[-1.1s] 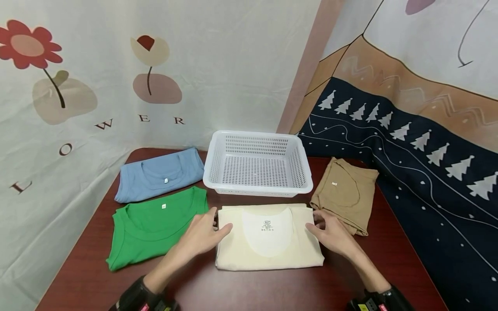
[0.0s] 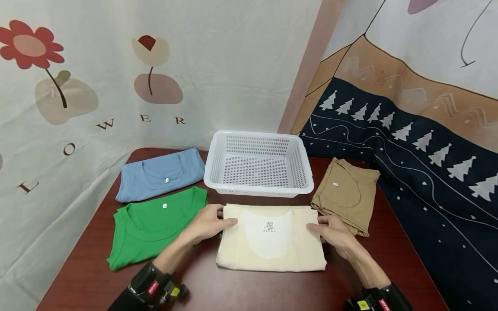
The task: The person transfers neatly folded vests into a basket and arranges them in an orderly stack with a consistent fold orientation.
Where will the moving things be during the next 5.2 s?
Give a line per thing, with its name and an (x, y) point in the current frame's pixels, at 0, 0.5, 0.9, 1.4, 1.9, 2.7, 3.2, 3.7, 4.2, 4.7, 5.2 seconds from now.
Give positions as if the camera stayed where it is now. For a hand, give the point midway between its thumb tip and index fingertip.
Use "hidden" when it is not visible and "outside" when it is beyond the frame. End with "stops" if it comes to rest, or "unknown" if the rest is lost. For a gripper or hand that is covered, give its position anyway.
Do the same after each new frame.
cream folded vest: (270, 238) (270, 237) (270, 237) (272, 237) (271, 237) (266, 223) (264, 204) (265, 188) (265, 175) (264, 163) (264, 156)
left hand: (234, 220) (236, 226) (235, 225) (236, 223) (232, 223) (223, 205) (221, 185) (222, 168) (222, 155) (225, 143) (226, 136)
right hand: (309, 227) (309, 226) (309, 226) (311, 225) (312, 223) (312, 210) (312, 194) (313, 179) (312, 166) (309, 156) (305, 147)

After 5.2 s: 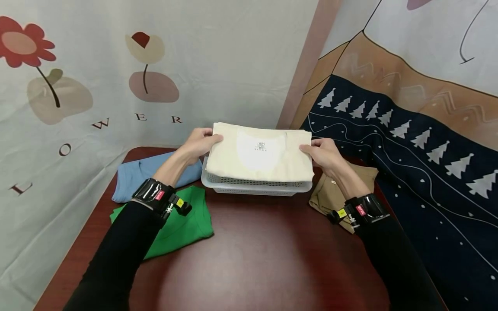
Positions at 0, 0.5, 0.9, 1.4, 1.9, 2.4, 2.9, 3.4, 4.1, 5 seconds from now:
cream folded vest: (261, 155) (259, 152) (258, 156) (256, 161) (254, 164) (253, 167) stops
left hand: (223, 135) (224, 135) (224, 138) (224, 144) (222, 146) (224, 150) (225, 153) (225, 156) (230, 156) (237, 146)
right hand: (303, 145) (299, 144) (296, 148) (292, 151) (289, 154) (288, 157) (287, 159) (289, 162) (285, 157) (282, 154)

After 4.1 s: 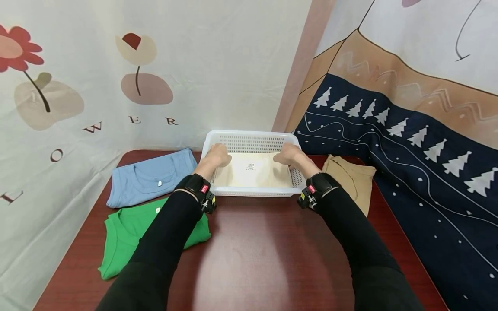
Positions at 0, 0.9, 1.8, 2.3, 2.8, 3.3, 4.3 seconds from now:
left hand: (227, 158) (233, 147) (240, 149) (240, 155) unknown
right hand: (282, 157) (279, 155) (272, 150) (271, 154) (268, 161) (261, 169) (240, 190)

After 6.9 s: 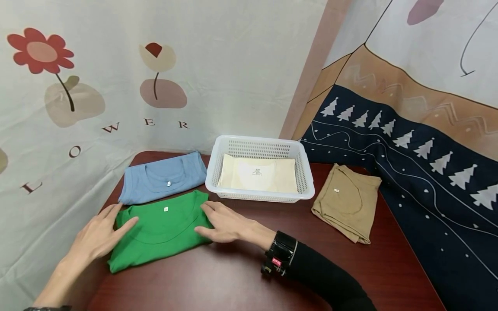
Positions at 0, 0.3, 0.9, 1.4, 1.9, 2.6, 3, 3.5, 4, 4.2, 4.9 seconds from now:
green folded vest: (162, 231) (162, 231) (162, 231) (161, 232) (161, 231) (160, 231) (160, 231) (159, 232) (158, 232) (157, 232) (145, 234)
left hand: (126, 211) (121, 214) (121, 223) (120, 224) (126, 224) (127, 228) (129, 229) (124, 230) (129, 228) (128, 227) (112, 224)

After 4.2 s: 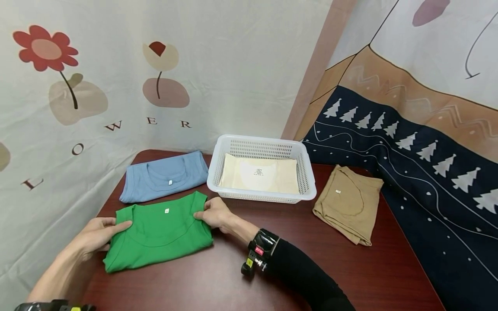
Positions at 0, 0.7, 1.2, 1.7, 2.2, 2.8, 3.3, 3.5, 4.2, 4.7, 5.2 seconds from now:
green folded vest: (160, 232) (151, 234) (146, 231) (157, 220) (179, 207) (204, 195) (222, 184) (229, 179) (250, 164) (258, 155) (263, 152)
left hand: (130, 226) (114, 222) (111, 221) (122, 211) (141, 197) (166, 184) (187, 172) (194, 166) (209, 152) (224, 141) (233, 138)
right hand: (197, 219) (192, 221) (192, 222) (198, 208) (221, 198) (244, 187) (262, 178) (268, 173) (290, 161) (294, 149) (296, 147)

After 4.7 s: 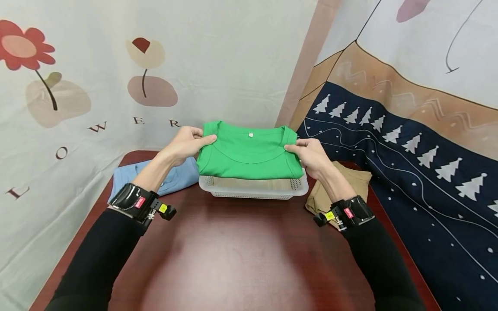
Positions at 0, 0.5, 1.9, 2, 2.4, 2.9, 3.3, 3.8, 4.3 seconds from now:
green folded vest: (250, 153) (255, 150) (252, 164) (252, 164) (252, 167) stops
left hand: (215, 140) (224, 136) (221, 153) (221, 154) (219, 154) (220, 154) (221, 156) (220, 160) (230, 162)
right hand: (285, 146) (287, 144) (282, 158) (283, 158) (283, 160) (284, 162) stops

